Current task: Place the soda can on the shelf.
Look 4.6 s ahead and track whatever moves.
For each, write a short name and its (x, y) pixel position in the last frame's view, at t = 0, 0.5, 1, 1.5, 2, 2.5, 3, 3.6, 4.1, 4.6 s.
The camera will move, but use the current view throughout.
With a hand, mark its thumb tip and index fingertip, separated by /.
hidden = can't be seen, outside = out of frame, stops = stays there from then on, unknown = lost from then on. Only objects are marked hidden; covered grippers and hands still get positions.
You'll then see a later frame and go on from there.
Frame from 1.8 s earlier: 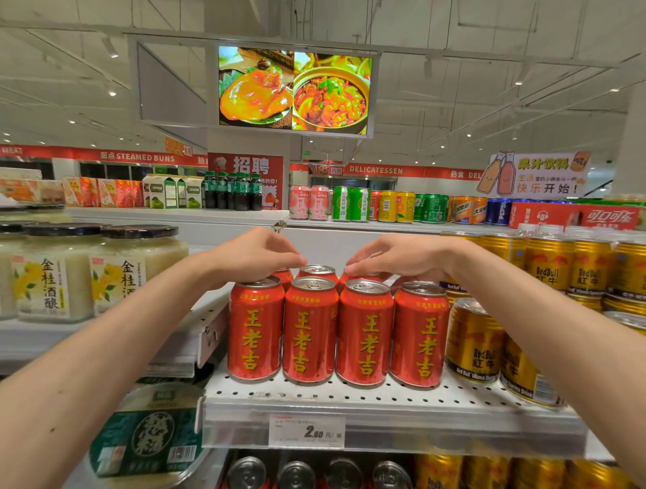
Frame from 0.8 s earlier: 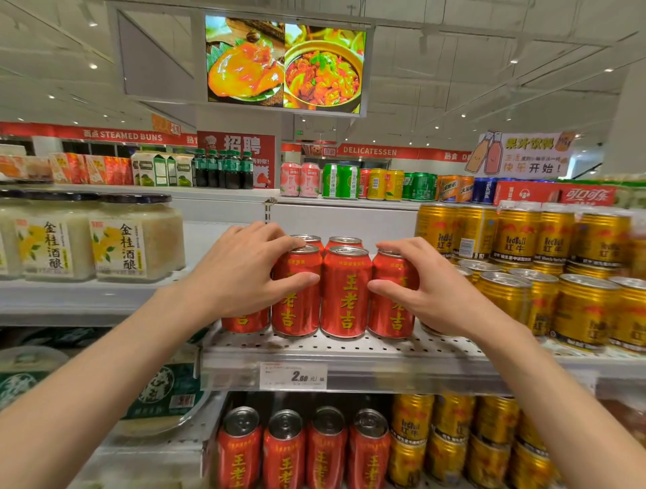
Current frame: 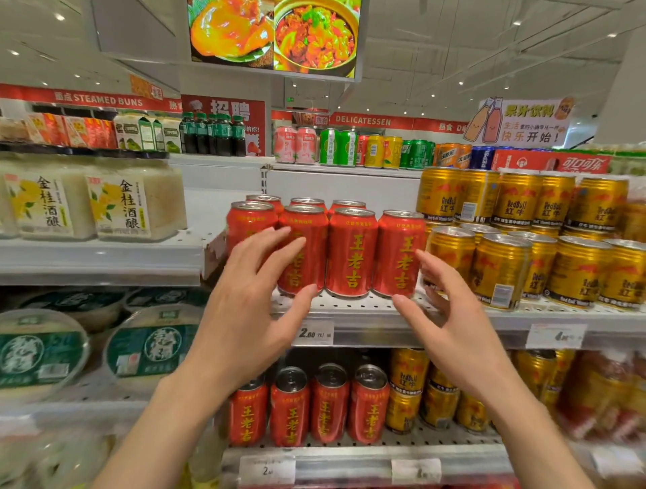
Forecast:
gold Red Bull can: (500, 270) (500, 270) (500, 270) (500, 270) (503, 269) (509, 269) (538, 226) (472, 199) (463, 201) (462, 200)
gold Red Bull can: (449, 257) (449, 257) (449, 257) (449, 257) (455, 254) (452, 255) (458, 256) (463, 260) stops
left hand: (311, 288)/(303, 241) (329, 408)/(331, 380) (480, 382)/(480, 361) (510, 329)/(510, 305) (472, 267)/(470, 223) (459, 268)/(477, 224) (476, 267)/(467, 217) (487, 262)/(457, 207) (477, 263)/(461, 208) (495, 265)/(453, 204)
right hand: (397, 298)/(416, 242) (436, 419)/(431, 400) (560, 390)/(553, 376) (589, 326)/(583, 311) (539, 265)/(518, 232) (529, 268)/(548, 247) (573, 216)/(578, 198) (489, 186)/(501, 170) (478, 190)/(477, 167) (477, 202)/(472, 156)

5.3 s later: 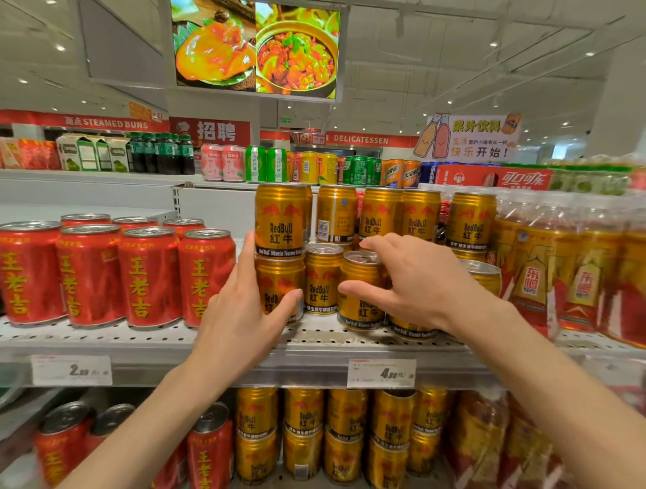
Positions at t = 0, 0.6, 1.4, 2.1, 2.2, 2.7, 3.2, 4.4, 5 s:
gold Red Bull can: (323, 278) (323, 278) (323, 278) (323, 278) (323, 278) (321, 286) (323, 292) (337, 298) (338, 289)
gold Red Bull can: (361, 289) (369, 291) (369, 287) (366, 294) (367, 306) (367, 306) (367, 306) (379, 289) (383, 295)
gold Red Bull can: (412, 323) (412, 323) (422, 292) (423, 301) (423, 302) (424, 308) stops
left hand: (301, 292)/(256, 225) (301, 290)/(256, 227) (300, 289)/(254, 230) (301, 291)/(251, 228) (300, 291)/(250, 226) (294, 290)/(247, 224) (291, 290)/(247, 223) (340, 313)/(341, 259) (352, 311)/(348, 251)
right hand: (340, 282)/(355, 240) (356, 286)/(367, 251) (418, 280)/(434, 261) (342, 276)/(351, 240) (322, 268)/(339, 237) (307, 277)/(331, 254) (312, 281)/(317, 255) (368, 282)/(373, 256) (386, 264)/(387, 238)

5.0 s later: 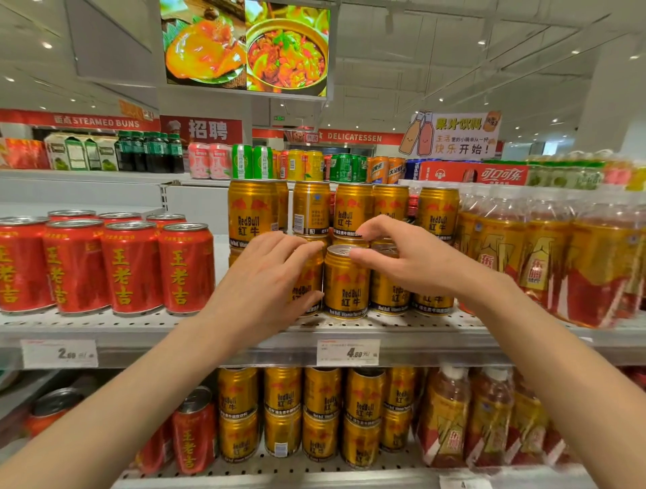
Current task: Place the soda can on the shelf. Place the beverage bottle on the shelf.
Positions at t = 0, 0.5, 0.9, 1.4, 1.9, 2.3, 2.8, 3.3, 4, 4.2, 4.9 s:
gold Red Bull can: (308, 277) (300, 275) (294, 273) stops
gold Red Bull can: (433, 298) (433, 298) (437, 281) stops
amber energy drink bottle: (493, 250) (493, 250) (493, 250) (493, 250) (493, 250) (493, 250) (493, 250) (493, 250) (520, 254) (524, 254) (555, 227)
left hand: (320, 297)/(317, 243) (365, 292)/(360, 242) (385, 286)/(376, 236) (410, 284)/(399, 248) (382, 285)/(376, 250) (332, 375)/(334, 337) (374, 440)/(373, 418) (544, 406)/(537, 385) (548, 272)/(505, 217) (548, 269)/(523, 196) (599, 261)/(584, 211)
right hand: (349, 253)/(354, 230) (382, 272)/(377, 247) (427, 254)/(413, 230) (433, 271)/(413, 243) (436, 292)/(436, 249) (455, 376)/(451, 348) (492, 475)/(484, 453) (616, 423)/(602, 403) (613, 282)/(642, 260) (610, 281)/(642, 254) (628, 270)/outside

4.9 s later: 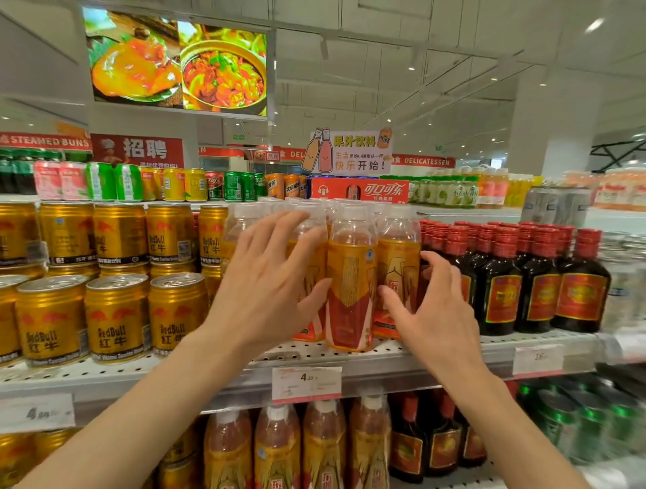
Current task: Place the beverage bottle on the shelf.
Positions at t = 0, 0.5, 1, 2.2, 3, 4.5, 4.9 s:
amber energy drink bottle: (240, 247) (240, 247) (240, 247) (240, 247) (240, 247) (247, 279) (242, 281)
amber energy drink bottle: (350, 277) (350, 277) (350, 277) (359, 274) (355, 272) (354, 264) (351, 267)
amber energy drink bottle: (397, 270) (400, 272) (412, 272) stops
left hand: (328, 282)/(316, 229) (346, 279)/(336, 221) (335, 280)/(332, 221) (310, 291)/(318, 243) (306, 301)/(311, 242) (270, 313)/(243, 231) (265, 310)/(241, 232)
right hand: (385, 288)/(424, 253) (382, 294)/(430, 246) (393, 295)/(442, 250) (337, 311)/(387, 259) (338, 318)/(368, 247) (312, 310)/(332, 273) (305, 312)/(308, 253)

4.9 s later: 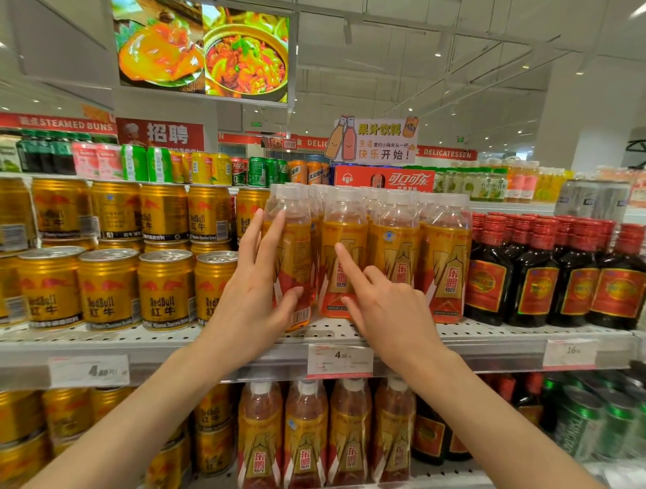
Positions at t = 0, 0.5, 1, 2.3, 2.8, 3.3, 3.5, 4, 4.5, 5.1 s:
amber energy drink bottle: (290, 258) (289, 259) (289, 259) (294, 259) (303, 259) stops
amber energy drink bottle: (394, 247) (394, 247) (394, 247) (372, 262) (354, 259) stops
amber energy drink bottle: (444, 258) (444, 258) (444, 258) (444, 258) (444, 258) (444, 258) (446, 252) (441, 255) (400, 259) (397, 258)
left hand: (304, 289)/(286, 212) (303, 289)/(282, 211) (303, 288)/(282, 211) (307, 297)/(271, 220) (319, 298)/(281, 226) (328, 293)/(273, 226) (341, 282)/(277, 213) (348, 288)/(271, 216) (345, 287)/(279, 224) (341, 281)/(287, 239)
right hand: (340, 293)/(346, 236) (338, 296)/(334, 257) (321, 309)/(328, 266) (356, 291)/(399, 249) (347, 288)/(374, 250) (361, 289)/(384, 252) (415, 284)/(445, 252) (422, 281)/(471, 237) (381, 282)/(426, 232) (387, 282)/(423, 241)

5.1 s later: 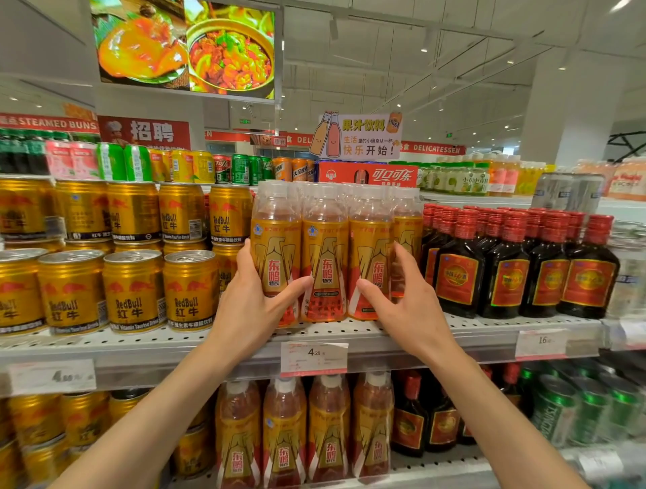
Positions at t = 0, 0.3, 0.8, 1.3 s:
left hand: (313, 278)/(261, 237) (306, 277)/(264, 238) (312, 278)/(250, 225) (292, 288)/(249, 227)
right hand: (359, 278)/(396, 236) (358, 282)/(398, 238) (356, 284)/(401, 236) (359, 294)/(404, 243)

